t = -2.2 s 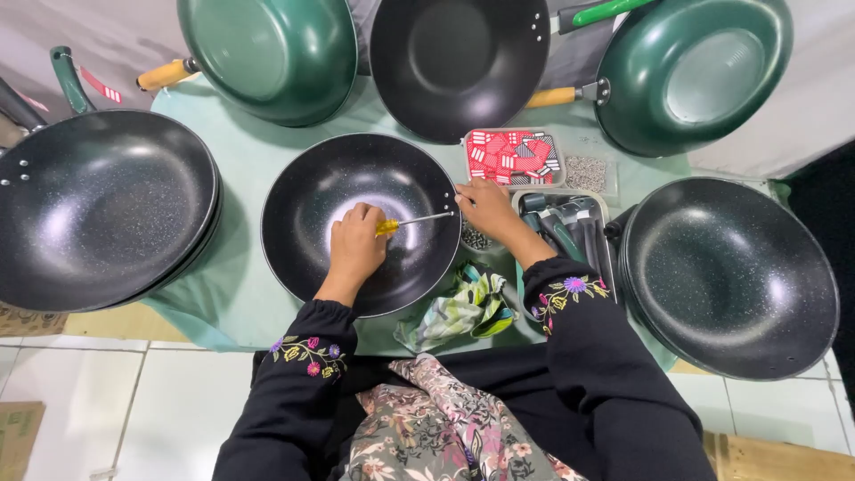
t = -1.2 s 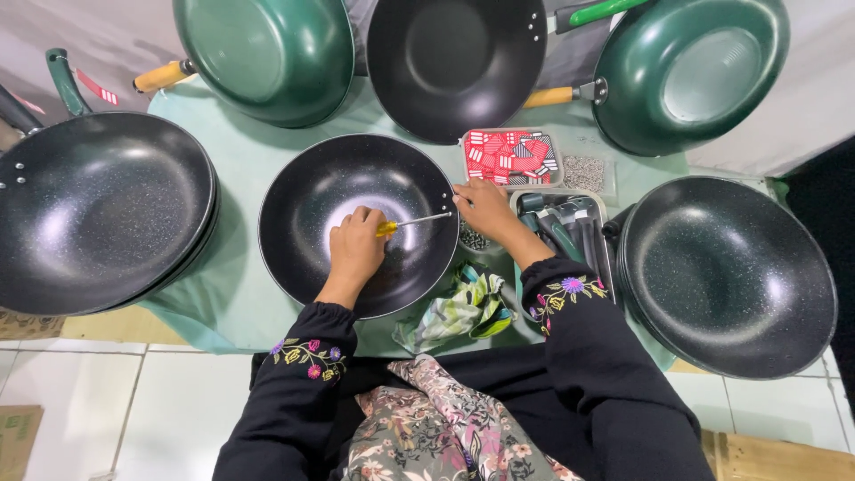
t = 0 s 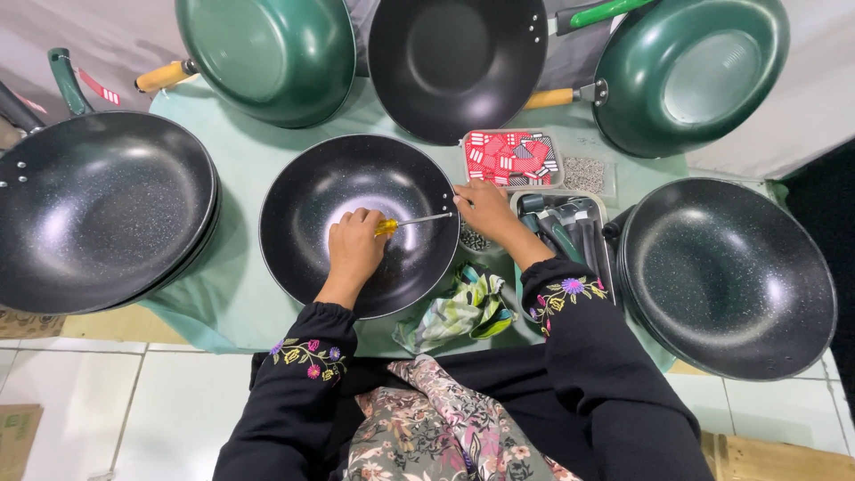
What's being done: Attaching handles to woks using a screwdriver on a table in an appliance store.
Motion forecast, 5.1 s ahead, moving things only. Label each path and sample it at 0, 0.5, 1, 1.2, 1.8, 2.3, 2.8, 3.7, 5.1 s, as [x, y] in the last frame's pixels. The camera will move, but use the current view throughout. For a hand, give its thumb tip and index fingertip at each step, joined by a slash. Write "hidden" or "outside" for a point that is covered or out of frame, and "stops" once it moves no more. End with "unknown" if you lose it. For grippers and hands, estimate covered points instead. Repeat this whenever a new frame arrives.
yellow-handled screwdriver: [398, 223] [398, 223] [398, 224] [397, 224] [397, 225] [397, 226] [399, 227] [398, 227] [507, 265]
left hand: [385, 235]/[380, 223] [387, 236]/[379, 224] [389, 235]/[381, 223] [388, 235]/[381, 222] [388, 233]/[381, 223] [386, 236]/[377, 226] [389, 242]/[383, 228] [386, 239]/[383, 226] [521, 262]/[504, 249]
right hand: [458, 199]/[451, 190] [458, 198]/[452, 189] [458, 198]/[452, 190] [458, 199]/[452, 190] [458, 200]/[451, 191] [458, 199]/[452, 190] [458, 199]/[451, 190] [457, 199]/[450, 190] [523, 253]/[519, 242]

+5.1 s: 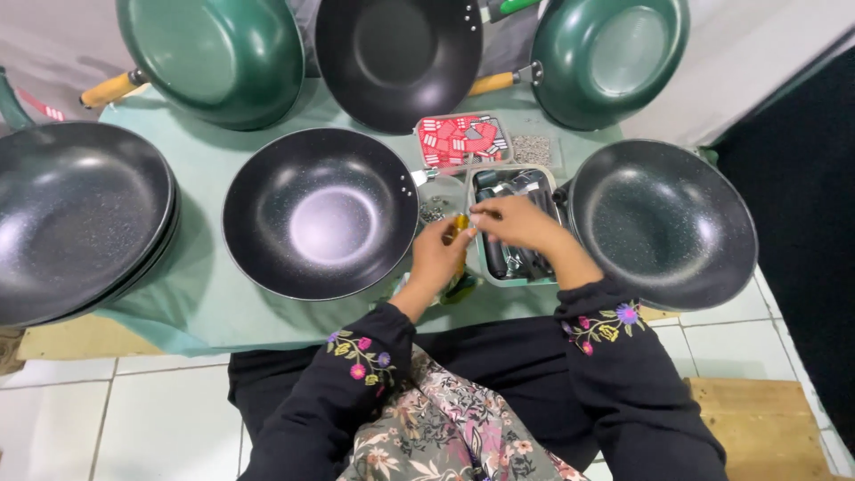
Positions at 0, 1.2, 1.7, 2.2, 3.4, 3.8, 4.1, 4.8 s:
yellow-handled screwdriver: [460, 227] [476, 291] [485, 287] stops
long eye bolt with green collar: hidden [502, 220] [502, 220] [496, 207] [500, 210] [461, 197] [433, 198] [414, 188]
left hand: [475, 229]/[460, 221] [478, 290]/[459, 267] [483, 259]/[472, 240] [501, 258]/[489, 243] [495, 262]/[483, 244] [437, 212]/[423, 196] [400, 194]/[387, 170] [396, 196]/[370, 159]
right hand: [475, 218]/[472, 211] [477, 267]/[486, 278] [513, 213]/[510, 215] [495, 243]/[503, 244] [500, 207]/[498, 206] [451, 205]/[449, 200] [429, 208]/[417, 201] [407, 198]/[399, 201]

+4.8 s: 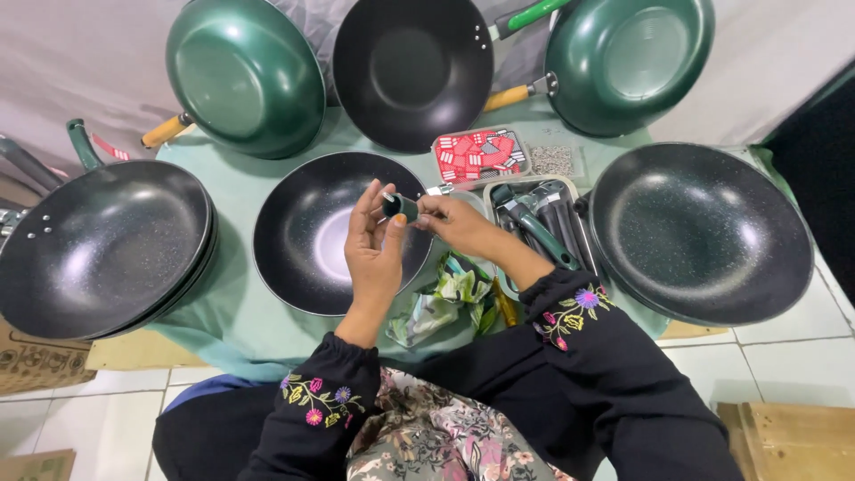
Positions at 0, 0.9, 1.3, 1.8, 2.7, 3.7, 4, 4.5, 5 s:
black wok handle: [505, 257] [505, 257] [505, 257] [505, 257] [502, 248] [453, 185] [327, 175] [309, 178] [312, 157]
long eye bolt with green collar: [410, 210] [390, 186] [440, 220] [514, 242] [503, 249] [503, 249] hidden hidden hidden
left hand: [401, 218]/[374, 184] [366, 189]/[368, 189] [433, 218]/[430, 218] [493, 260]/[479, 242] [498, 273]/[492, 257] [436, 219]/[436, 198] [417, 214]/[405, 182] [403, 216]/[399, 188] [363, 183]/[357, 176]
right hand: [419, 218]/[412, 221] [456, 205]/[449, 204] [490, 246]/[478, 244] [530, 264]/[529, 261] [517, 267]/[530, 253] [488, 228]/[504, 200] [413, 227]/[416, 191] [404, 221]/[407, 198] [397, 217]/[404, 185]

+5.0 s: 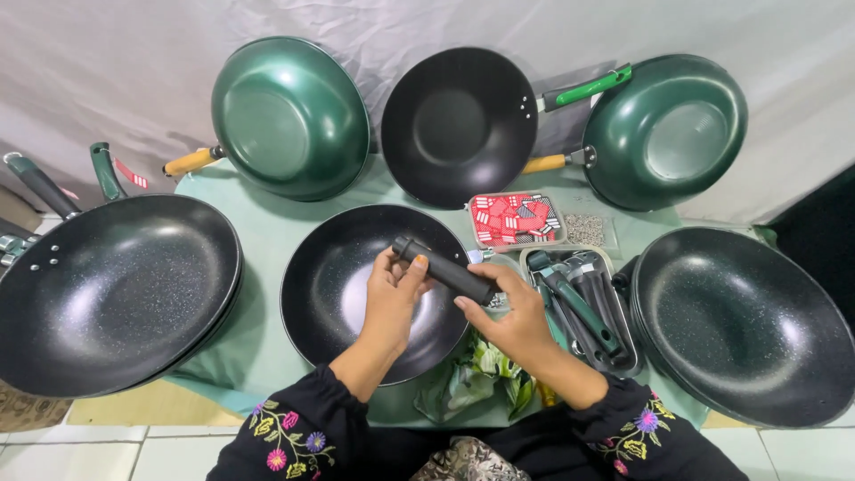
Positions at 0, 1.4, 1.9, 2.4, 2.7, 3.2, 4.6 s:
black wok handle: [445, 270] [447, 273] [455, 278] [461, 269] [460, 278] [462, 278] [533, 268]
left hand: [425, 258]/[413, 245] [418, 254]/[407, 246] [457, 285]/[449, 256] [429, 273]/[425, 239] [421, 271]/[421, 261] [421, 273]/[418, 262] [475, 319]/[467, 289]
right hand: [460, 298]/[471, 266] [470, 300]/[471, 272] [457, 303]/[461, 276] [467, 290]/[483, 266] [467, 289]/[485, 265] [470, 295]/[481, 270] [543, 283]/[539, 263]

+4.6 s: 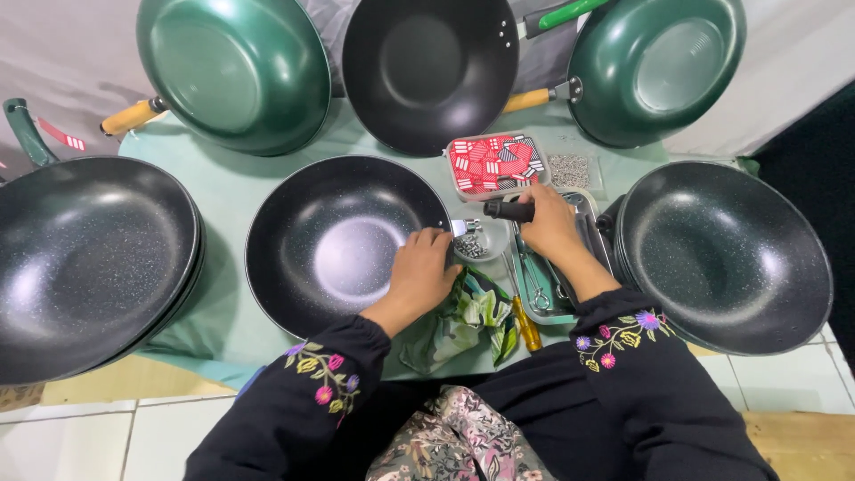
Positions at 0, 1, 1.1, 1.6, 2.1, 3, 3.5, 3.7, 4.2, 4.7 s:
left hand: [457, 268]/[448, 238] [478, 234]/[474, 217] [474, 234]/[471, 219] stops
right hand: [527, 227]/[523, 206] [524, 226]/[521, 205] [522, 227]/[521, 206] [524, 224]/[524, 201] [525, 221]/[526, 198] [519, 218]/[519, 193] [520, 224]/[519, 201] [526, 228]/[518, 210] [525, 233]/[511, 216] [520, 226]/[504, 210]

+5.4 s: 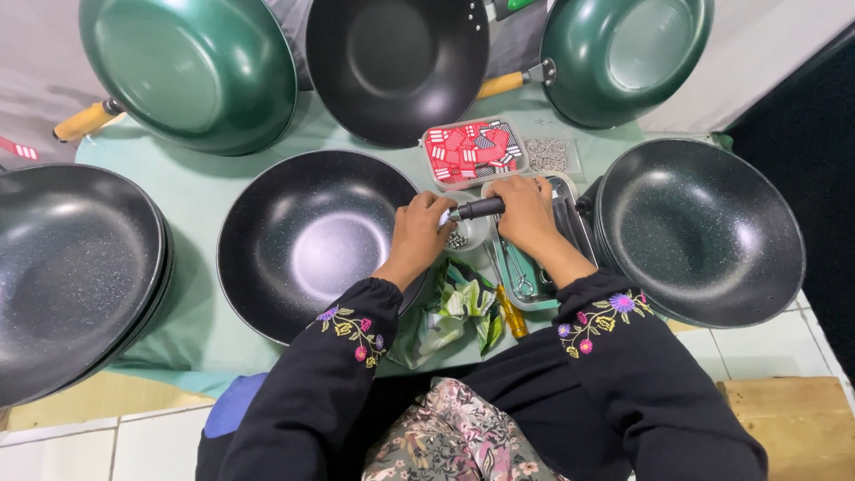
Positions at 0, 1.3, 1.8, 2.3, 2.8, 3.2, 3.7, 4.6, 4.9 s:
black wok handle: [488, 206] [480, 210] [487, 206] [479, 209] [485, 206] [479, 210] [484, 208] [502, 210] [508, 211]
left hand: [450, 224]/[451, 207] [447, 227]/[449, 207] [449, 226]/[452, 208] [442, 227]/[449, 204] [448, 226]/[450, 208] [446, 228]/[451, 205] [450, 228]/[454, 205] [488, 233]/[493, 207] [498, 242]/[502, 216]
right hand: [507, 215]/[489, 197] [492, 218]/[477, 199] [503, 216]/[485, 197] [491, 217]/[475, 199] [501, 215]/[484, 198] [490, 217]/[473, 200] [512, 209]/[500, 184] [514, 273]/[514, 257] [517, 272]/[520, 264]

